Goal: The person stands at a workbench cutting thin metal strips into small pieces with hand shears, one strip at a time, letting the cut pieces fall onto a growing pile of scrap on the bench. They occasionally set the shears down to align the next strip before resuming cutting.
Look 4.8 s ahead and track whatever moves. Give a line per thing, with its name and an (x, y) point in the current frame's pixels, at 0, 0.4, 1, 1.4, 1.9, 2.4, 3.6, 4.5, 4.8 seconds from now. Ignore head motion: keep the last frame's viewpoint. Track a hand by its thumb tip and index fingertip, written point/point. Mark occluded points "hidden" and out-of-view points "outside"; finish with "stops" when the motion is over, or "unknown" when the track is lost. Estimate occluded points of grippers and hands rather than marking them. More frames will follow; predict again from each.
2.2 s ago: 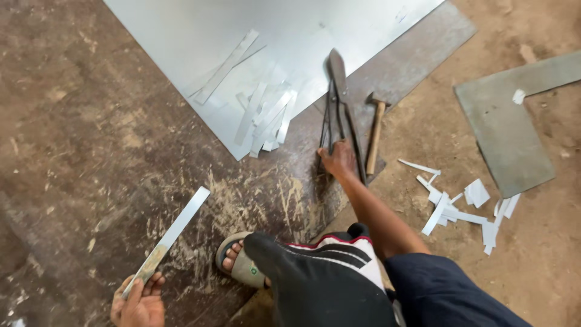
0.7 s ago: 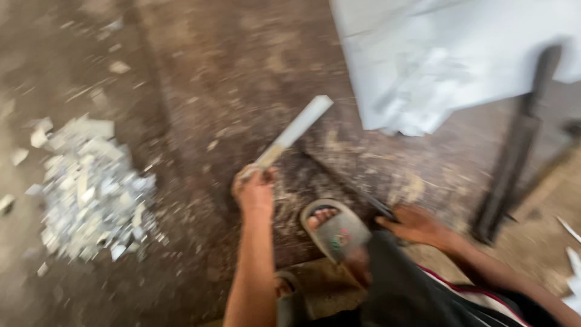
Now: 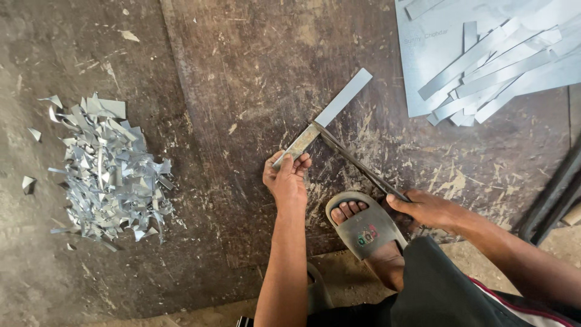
small dark metal hand shears: (365, 170) (360, 169) (353, 169) (344, 163) (369, 190) (364, 233) stops
tarnished metal template strip: (297, 147) (293, 146) (288, 147) (282, 148) (256, 153) (246, 193) (282, 173) (308, 130) (309, 129)
bunch of silver metal strips: (320, 122) (316, 120) (311, 118) (304, 119) (258, 155) (248, 196) (221, 185) stops
bunch of silver metal strips: hidden hidden hidden hidden (323, 92) (324, 93) (293, 177) (316, 119) (318, 127)
left hand: (287, 154)/(284, 153) (283, 156)/(279, 154) (277, 155)/(274, 153) (269, 158)/(268, 155) (242, 159)/(240, 153) (234, 188)/(221, 173) (265, 161)/(252, 152) (307, 139)/(299, 119) (302, 139)/(292, 117)
right hand: (389, 197)/(397, 207) (385, 197)/(393, 203) (378, 198)/(399, 215) (368, 192)/(395, 202) (393, 208)/(428, 206) (347, 109)/(342, 115) (318, 190)/(318, 175) (319, 145)/(324, 119) (313, 142)/(305, 131)

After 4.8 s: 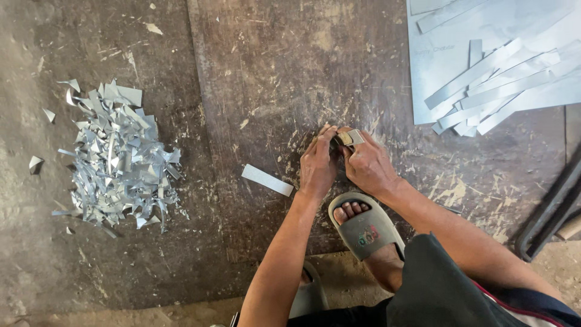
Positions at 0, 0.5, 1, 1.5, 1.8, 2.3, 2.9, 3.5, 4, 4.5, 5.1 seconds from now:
small dark metal hand shears: (392, 201) (392, 201) (392, 201) (392, 201) (392, 201) (392, 201) (385, 195) (378, 190) (372, 186) (371, 184) (333, 145)
tarnished metal template strip: (343, 139) (334, 148) (340, 144) (345, 143) (342, 140) (342, 165) (296, 160) (321, 161) (329, 163) (327, 162) (280, 120)
bunch of silver metal strips: (351, 138) (339, 148) (346, 144) (351, 143) (346, 140) (351, 158) (300, 151) (326, 152) (334, 155) (332, 153) (286, 110)
left hand: (335, 146)/(332, 130) (326, 154)/(324, 137) (332, 148)/(328, 136) (333, 150)/(332, 135) (335, 146)/(332, 132) (337, 177)/(341, 150) (296, 169)/(293, 146) (319, 171)/(316, 150) (326, 176)/(325, 151) (326, 173)/(324, 147) (276, 133)/(275, 103)
right hand: (345, 149)/(341, 141) (332, 157)/(340, 156) (336, 151)/(337, 148) (343, 149)/(347, 154) (340, 147)/(342, 149) (352, 176)/(357, 171) (410, 224)/(417, 219) (403, 228)/(410, 222) (405, 228)/(395, 215) (399, 220)/(397, 207) (348, 175)/(350, 170)

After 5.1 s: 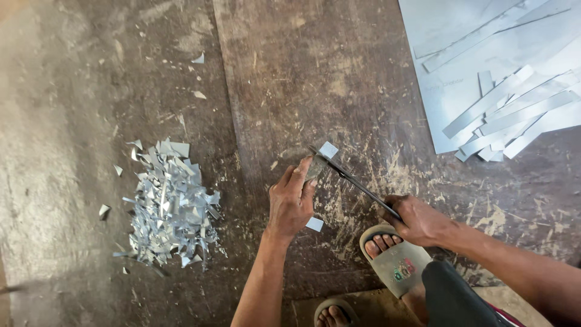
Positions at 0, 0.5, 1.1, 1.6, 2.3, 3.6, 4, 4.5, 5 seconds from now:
small dark metal hand shears: (363, 188) (370, 160) (411, 192) (405, 199) (404, 198) (407, 194) stops
tarnished metal template strip: (314, 170) (322, 140) (291, 211) (281, 216) (290, 225) (285, 221) (286, 220) (267, 221) (268, 226)
bunch of silver metal strips: (310, 222) (310, 222) (310, 222) (310, 222) (298, 217) (303, 228) (301, 229) (295, 225) (277, 213)
bunch of silver metal strips: (319, 162) (327, 133) (294, 209) (289, 218) hidden hidden hidden hidden hidden
left hand: (311, 181)/(309, 156) (323, 148)/(321, 122) (295, 214)/(290, 208) (284, 212)/(284, 212) (281, 217)/(276, 220) (277, 211)/(280, 212) (277, 211)/(280, 212) (255, 211)/(260, 215) (259, 220)/(258, 217)
right hand: (381, 214)/(383, 209) (383, 183)/(394, 194) (429, 222)/(454, 221) (432, 221)/(447, 223) (434, 220)/(441, 216) (338, 261)/(341, 256) (343, 270)/(343, 259) (315, 231)/(327, 223) (306, 208)/(309, 207)

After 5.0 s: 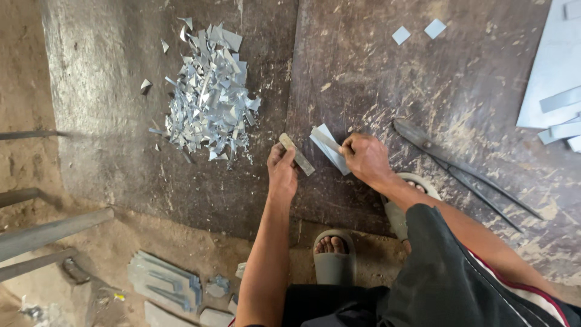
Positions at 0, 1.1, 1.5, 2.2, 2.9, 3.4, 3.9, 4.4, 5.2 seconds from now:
small dark metal hand shears: (458, 170) (458, 170) (458, 170) (458, 170) (467, 180) (430, 113) (400, 91) (394, 93) (389, 89)
tarnished metal template strip: (297, 154) (360, 150) (367, 152) (369, 152) (351, 130) (338, 51) outside (332, 2) (330, 4)
short silver metal strip: (330, 143) (362, 152) (368, 153) (371, 152) (353, 130) (340, 50) outside (336, 1) (332, 3)
left hand: (290, 146)/(290, 142) (356, 151)/(354, 137) (363, 152)/(361, 138) (363, 153)/(363, 141) (347, 132)/(346, 126) (332, 54)/(330, 45) (335, 5)/outside (328, 9)/(324, 1) (327, 9)/(324, 1)
right hand: (341, 149)/(346, 149) (372, 158)/(368, 151) (378, 160)/(375, 155) (388, 159)/(387, 150) (480, 215)/(490, 216) (430, 151)/(436, 160) (407, 132)/(400, 127) (399, 129)/(393, 127) (395, 123)/(397, 127)

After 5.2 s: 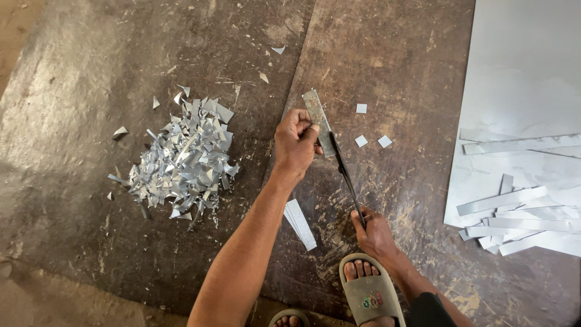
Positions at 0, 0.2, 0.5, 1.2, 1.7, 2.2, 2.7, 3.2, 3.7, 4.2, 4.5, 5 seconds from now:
small dark metal hand shears: (350, 184) (350, 188) (348, 187) (345, 186) (364, 187) (369, 211) stops
tarnished metal template strip: (320, 123) (325, 140) (326, 141) (328, 156) (353, 159) (269, 216) (253, 233) (285, 222) (285, 227) (298, 224) (319, 226) (325, 231)
short silver metal strip: (321, 123) (326, 140) (327, 141) (329, 156) (354, 159) (268, 227) (262, 244) stops
short silver metal strip: hidden hidden hidden hidden hidden hidden (302, 220) (305, 218) (319, 207) (324, 217) (326, 223) (327, 231)
left hand: (317, 125)/(315, 119) (321, 142)/(320, 137) (322, 142)/(321, 137) (324, 158)/(324, 154) (351, 158)/(349, 155) (271, 222)/(270, 214) (253, 235)/(252, 230) (282, 222)/(283, 218) (281, 226)/(283, 223) (294, 225)/(295, 221) (315, 226)/(315, 222) (322, 229)/(322, 221)
right hand: (354, 214)/(355, 217) (354, 218)/(351, 226) (352, 214)/(352, 217) (349, 213)/(349, 222) (361, 211)/(373, 231) (343, 243)/(361, 250) (308, 233)/(317, 234) (312, 226)/(320, 226) (314, 227)/(322, 225) (326, 221)/(331, 215) (329, 228)/(331, 223) (333, 232)/(332, 227)

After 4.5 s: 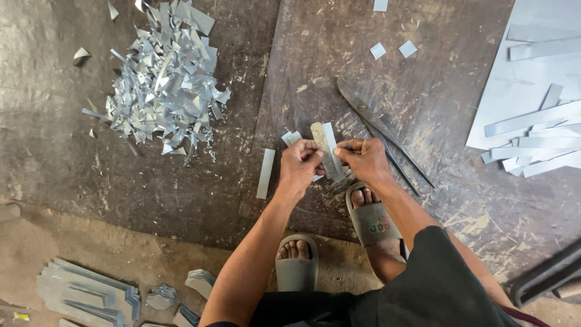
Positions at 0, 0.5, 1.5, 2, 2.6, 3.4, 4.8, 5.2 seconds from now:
small dark metal hand shears: (379, 131) (379, 131) (382, 139) (391, 147) (394, 149) (390, 152) (397, 150) (402, 148)
tarnished metal template strip: (326, 152) (333, 156) (322, 141) (326, 130) (335, 80) (352, 77) (376, 104) (390, 109)
short silver metal strip: (334, 148) (335, 156) (324, 141) (328, 130) (337, 80) (354, 77) (377, 104) (391, 109)
left hand: (322, 151)/(322, 147) (330, 154)/(330, 146) (318, 141)/(318, 141) (322, 130)/(321, 130) (330, 81)/(327, 81) (347, 80)/(343, 77) (370, 105)/(367, 103) (386, 109)/(383, 109)
right hand: (337, 152)/(339, 148) (341, 157)/(340, 152) (394, 170)/(406, 164) (391, 185)/(403, 195) (399, 181)/(394, 176) (398, 184)/(400, 189) (397, 177)/(403, 192) (399, 164)/(403, 178)

